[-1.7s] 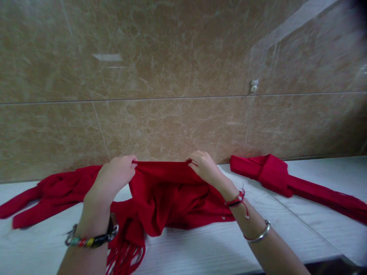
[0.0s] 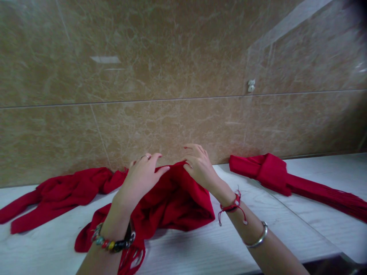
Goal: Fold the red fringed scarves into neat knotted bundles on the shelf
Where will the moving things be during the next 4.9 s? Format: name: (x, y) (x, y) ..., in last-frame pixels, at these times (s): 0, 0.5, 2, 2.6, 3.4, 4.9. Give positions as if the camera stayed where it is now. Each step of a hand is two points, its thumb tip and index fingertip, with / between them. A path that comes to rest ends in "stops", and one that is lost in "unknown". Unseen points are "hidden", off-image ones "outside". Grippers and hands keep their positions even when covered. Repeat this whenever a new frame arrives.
red fringed scarf: (169, 199) (165, 196) (160, 196) (160, 194) (176, 196) (167, 195)
left hand: (161, 163)/(158, 161) (149, 161)/(153, 165) (149, 153)/(152, 156) (129, 147)/(134, 149) (122, 167)/(124, 171) (139, 163)/(144, 167)
right hand: (186, 162)/(181, 164) (188, 164)/(185, 167) (175, 176)/(178, 176) (198, 162)/(198, 161) (228, 165)/(227, 167) (170, 171)/(166, 173)

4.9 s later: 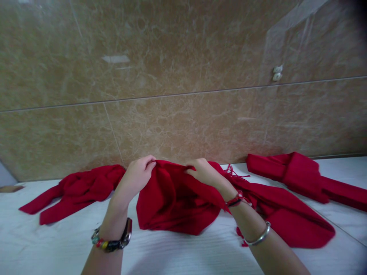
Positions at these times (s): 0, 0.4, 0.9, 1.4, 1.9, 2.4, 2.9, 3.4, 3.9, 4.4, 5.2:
red fringed scarf: (183, 197) (185, 200) (180, 200) (182, 201) (184, 201) (186, 201) (187, 200) (184, 201) (181, 199) (176, 200) (184, 195)
left hand: (154, 162)/(158, 166) (173, 170)/(176, 169) (150, 164)/(153, 165) (165, 168)/(170, 171) (176, 173)/(179, 171) (177, 174)/(178, 169) (177, 175)/(178, 165) (171, 173)/(172, 166) (166, 168)/(169, 163) (158, 161)/(162, 162) (166, 165)/(166, 166)
right hand: (185, 171)/(181, 172) (189, 168)/(181, 169) (181, 174)/(179, 174) (186, 172)/(183, 172) (187, 170)/(182, 171) (189, 170)/(183, 171) (188, 169)/(187, 172) (190, 169)/(188, 171) (190, 172)/(187, 174) (187, 176)/(183, 176) (206, 152)/(199, 154)

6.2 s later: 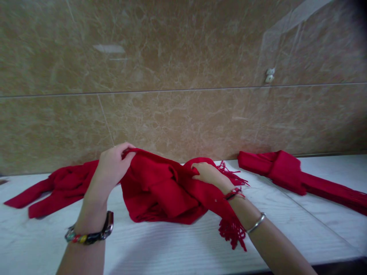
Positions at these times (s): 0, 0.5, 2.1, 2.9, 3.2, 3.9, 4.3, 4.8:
red fringed scarf: (169, 189) (171, 179) (177, 192) (183, 194) (176, 191) (180, 191) (176, 193) (176, 192)
left hand: (134, 153)/(137, 152) (135, 149)/(139, 148) (165, 162)/(167, 162) (174, 164)/(177, 167) (160, 156)/(164, 158) (161, 162)/(168, 164) (161, 164)/(165, 161) (160, 161)/(168, 160)

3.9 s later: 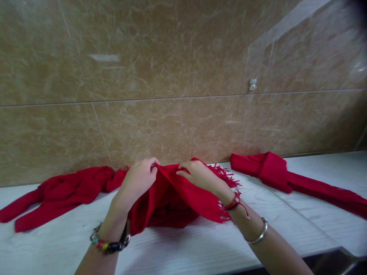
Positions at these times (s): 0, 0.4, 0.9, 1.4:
left hand: (154, 167)/(160, 169) (154, 169)/(158, 167) (153, 167)/(161, 166) (158, 168)/(167, 166)
right hand: (177, 174)/(179, 172) (187, 167)/(185, 170) (197, 164)/(191, 164) (207, 163)/(199, 161)

